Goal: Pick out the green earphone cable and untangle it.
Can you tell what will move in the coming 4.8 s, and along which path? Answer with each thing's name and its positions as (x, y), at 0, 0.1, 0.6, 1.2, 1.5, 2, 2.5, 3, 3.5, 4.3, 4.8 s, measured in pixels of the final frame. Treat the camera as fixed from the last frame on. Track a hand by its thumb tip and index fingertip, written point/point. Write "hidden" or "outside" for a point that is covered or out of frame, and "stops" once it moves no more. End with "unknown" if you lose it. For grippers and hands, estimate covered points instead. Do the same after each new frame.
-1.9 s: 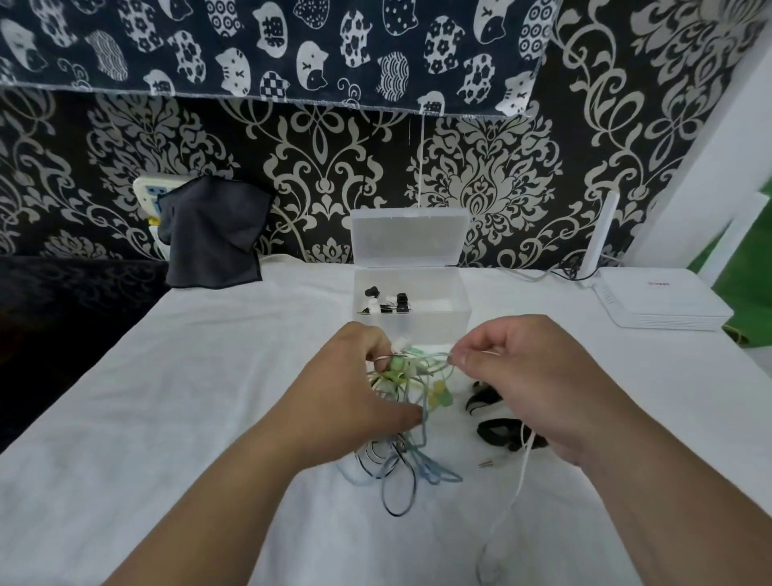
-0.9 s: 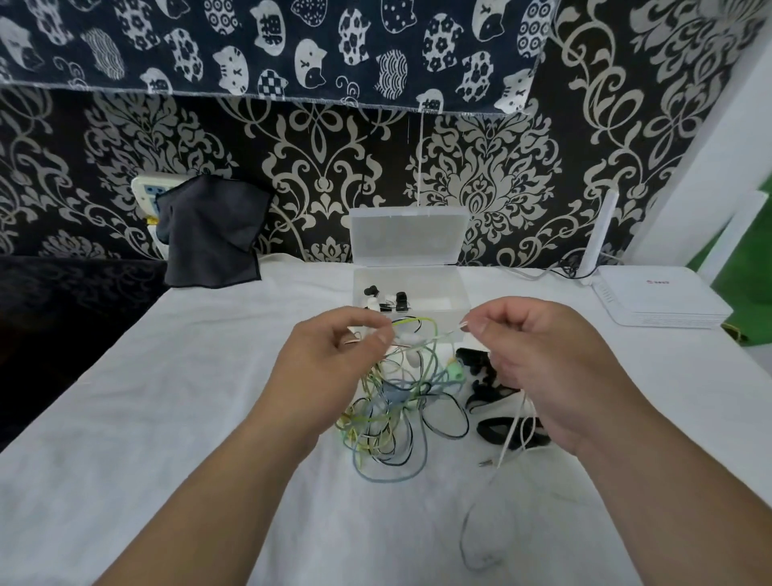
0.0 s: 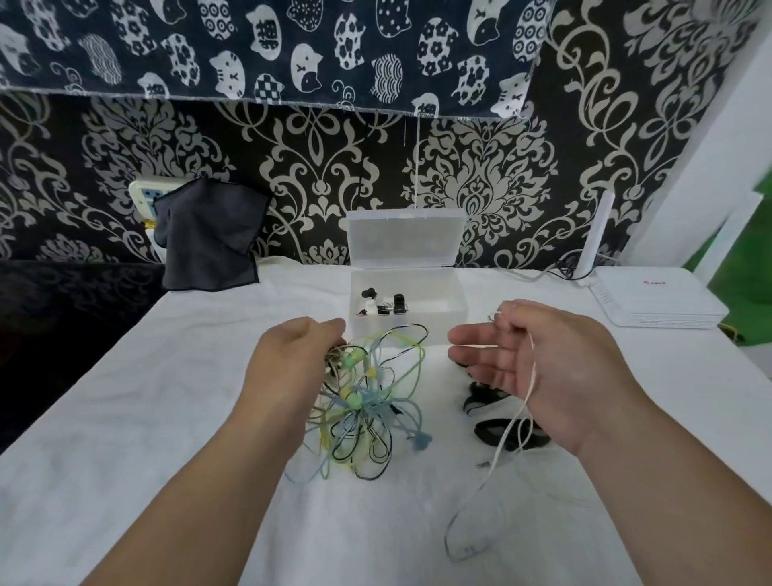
tangled bundle of green, blue and black earphones: (364, 401) (358, 404) (298, 398) stops
white earphone cable: (528, 393) (529, 393) (533, 439) (604, 384) (520, 407) (501, 407) (448, 471) (458, 452) (484, 383) (478, 355) (540, 321)
black cable winder clip: (484, 398) (484, 398) (484, 398) (484, 398) (484, 398) (484, 398) (484, 404) (482, 416) (463, 404) (470, 381) (460, 405)
left hand: (337, 317)/(334, 353) (333, 334)/(314, 357) (475, 371)/(470, 324) (448, 355)/(444, 403) (465, 450)/(460, 463) (454, 411)/(460, 408) (449, 411)/(449, 406) (443, 408)/(445, 402) (450, 362)/(472, 363) (471, 378)/(479, 350) (459, 399)/(479, 371)
right hand: (494, 316)/(501, 324) (487, 315)/(486, 330) (472, 368)/(458, 382) (589, 396)/(589, 396) (533, 404)/(522, 408) (530, 413)/(504, 406) (513, 407)/(490, 381) (511, 413)/(478, 394) (476, 405)/(450, 381) (486, 338)/(490, 349) (645, 267)/(642, 266)

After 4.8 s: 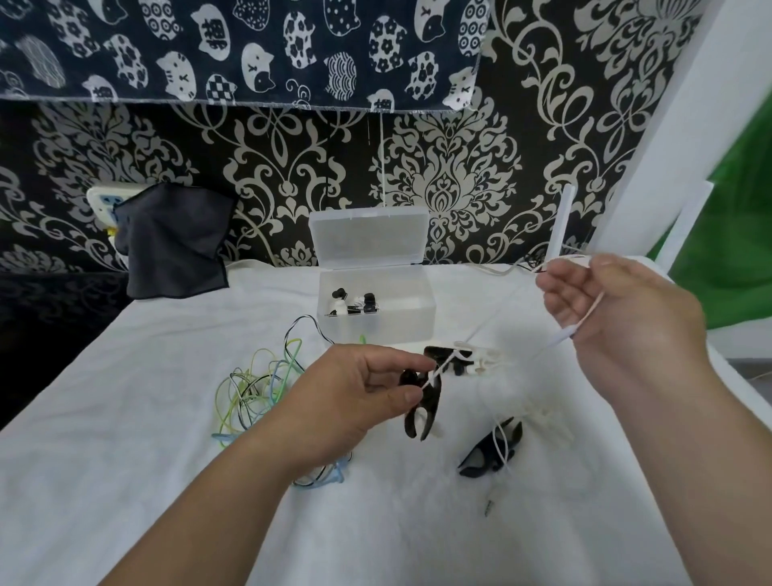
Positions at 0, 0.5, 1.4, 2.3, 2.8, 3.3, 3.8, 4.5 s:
white earphone cable: (495, 314) (507, 324) (439, 361) (442, 356) (405, 347) (414, 347) (438, 349) (402, 367)
black cable winder clip: (421, 401) (417, 389) (425, 380) (428, 385) (389, 322) (399, 355) (428, 361) (386, 331)
left hand: (418, 395)/(437, 366) (410, 389)/(438, 361) (418, 381)/(432, 351) (417, 387)/(424, 365) (384, 332)/(382, 310) (395, 362)/(402, 340) (415, 375)/(421, 347) (378, 338)/(376, 320)
right hand: (594, 257)/(590, 256) (602, 288)/(592, 286) (448, 348)/(448, 360) (452, 324)/(462, 349) (405, 361)/(406, 402) (430, 329)/(427, 358) (467, 296)/(465, 328) (409, 387)/(423, 432)

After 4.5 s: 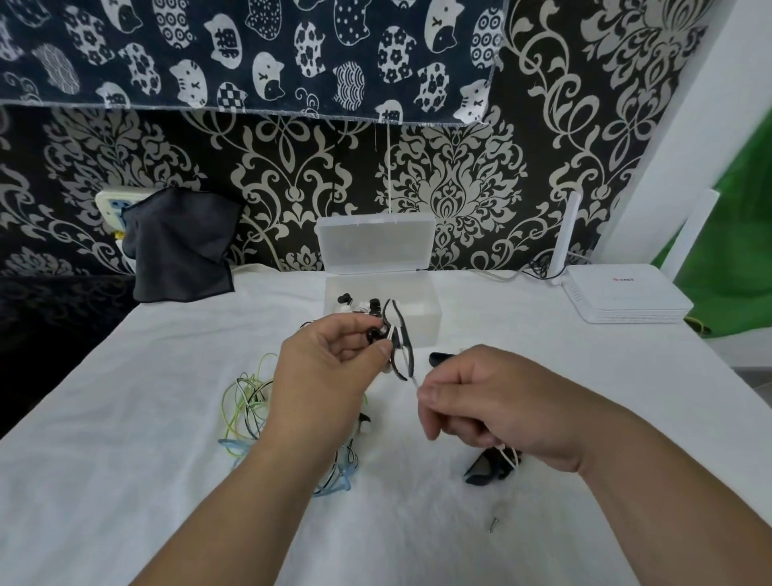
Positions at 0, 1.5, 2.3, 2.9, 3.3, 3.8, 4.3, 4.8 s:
white earphone cable: (410, 375) (429, 353) (424, 354) (457, 366) (459, 373) (400, 355) (413, 381) (463, 370)
black cable winder clip: (396, 338) (425, 351) (394, 355) (447, 373) (452, 385) (395, 337) (407, 363) (447, 387)
left hand: (386, 344)/(384, 327) (413, 359)/(416, 336) (391, 360)/(402, 342) (433, 386)/(440, 360) (438, 391)/(446, 369) (384, 344)/(380, 324) (398, 374)/(408, 360) (434, 395)/(445, 373)
right hand: (417, 395)/(432, 440) (443, 372)/(448, 402) (461, 334)/(466, 355) (469, 314)/(464, 332) (471, 305)/(466, 326) (410, 383)/(400, 425) (420, 385)/(447, 407) (468, 301)/(480, 346)

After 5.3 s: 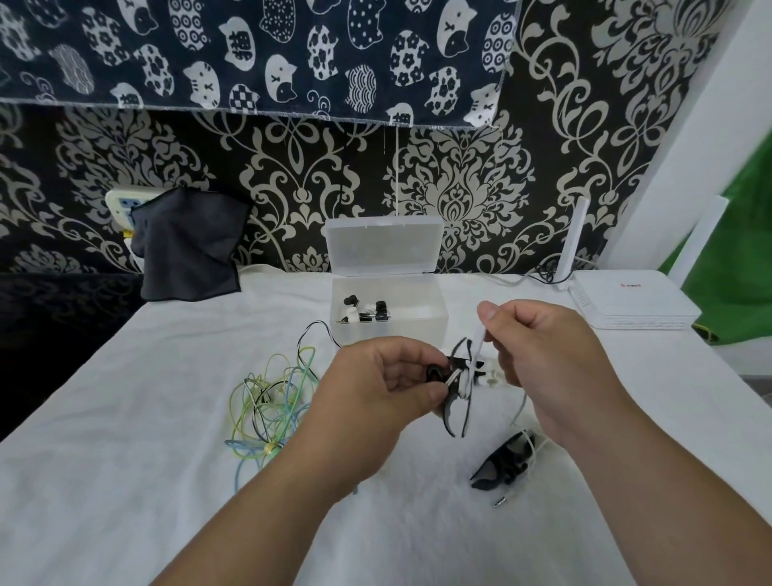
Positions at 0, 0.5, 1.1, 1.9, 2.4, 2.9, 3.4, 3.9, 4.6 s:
white earphone cable: (467, 375) (459, 375) (458, 366) (468, 381) (442, 352) (403, 339) (403, 345) (404, 345) (463, 378)
black cable winder clip: (455, 385) (446, 392) (451, 371) (456, 397) (436, 352) (397, 336) (396, 337) (396, 339) (453, 382)
left hand: (438, 394)/(449, 370) (434, 392)/(444, 373) (444, 380)/(447, 359) (440, 398)/(452, 381) (421, 360)/(424, 338) (388, 343)/(387, 322) (389, 342)/(385, 323) (385, 347)/(389, 324) (437, 386)/(452, 370)
right hand: (478, 302)/(487, 346) (476, 293)/(481, 340) (476, 310)/(483, 354) (480, 303)/(483, 349) (450, 354)/(470, 380) (418, 388)/(417, 430) (406, 424)/(424, 471) (442, 413)/(467, 447) (479, 310)/(480, 343)

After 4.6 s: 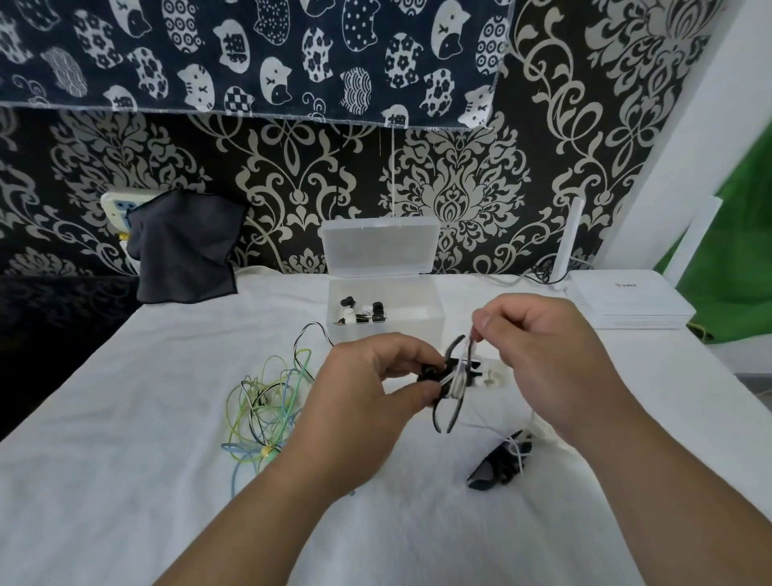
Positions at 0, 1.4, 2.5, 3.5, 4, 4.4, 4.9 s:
white earphone cable: (458, 379) (462, 383) (424, 371) (410, 348) (430, 379) (455, 380) (399, 341)
black cable winder clip: (449, 383) (455, 385) (417, 369) (405, 345) (421, 380) (450, 381) (396, 341)
left hand: (433, 388)/(447, 371) (435, 393)/(447, 372) (408, 370)/(421, 360) (397, 354)/(394, 333) (413, 380)/(426, 371) (434, 393)/(443, 370) (391, 350)/(386, 331)
right hand: (475, 312)/(475, 344) (477, 318)/(471, 347) (443, 340)/(443, 382) (416, 393)/(420, 441) (454, 325)/(464, 367) (483, 310)/(478, 343) (414, 395)/(416, 442)

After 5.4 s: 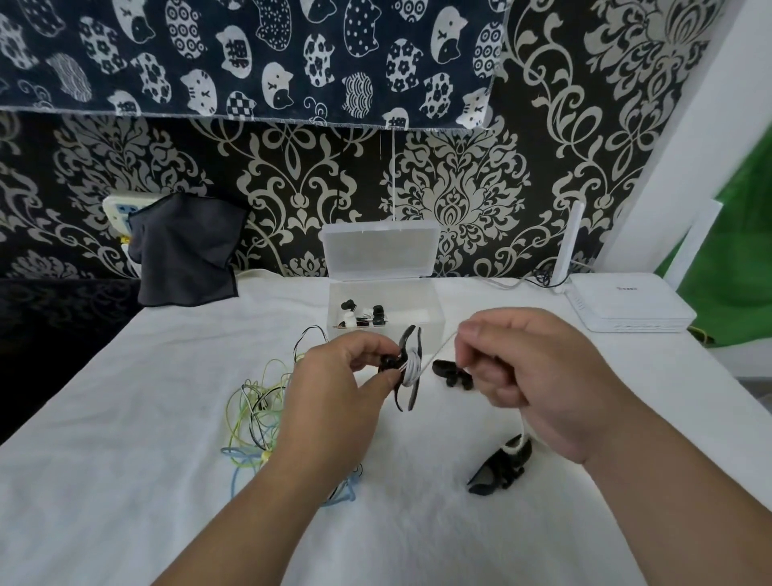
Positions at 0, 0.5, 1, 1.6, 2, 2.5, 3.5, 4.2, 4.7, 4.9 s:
white earphone cable: (413, 366) (459, 389) (402, 347) (428, 387) (455, 382) (403, 353) (443, 397) (447, 350) (428, 361) (431, 372)
black cable winder clip: (407, 366) (455, 389) (399, 347) (421, 387) (450, 383) (398, 353) (434, 396) (442, 362) (404, 353) (409, 361)
left hand: (398, 371)/(406, 357) (447, 402)/(455, 380) (390, 358)/(387, 337) (414, 387)/(424, 379) (436, 393)/(445, 372) (389, 360)/(391, 340) (423, 399)/(437, 390) (419, 381)/(431, 332) (420, 364)/(417, 331) (417, 377)/(426, 345)
right hand: (457, 332)/(466, 370) (478, 332)/(481, 365) (418, 396)/(423, 444) (465, 320)/(466, 356) (464, 348)/(467, 381) (417, 394)/(417, 437) (454, 337)/(463, 373) (452, 326)/(445, 344) (425, 337)/(421, 362) (427, 341)/(437, 370)

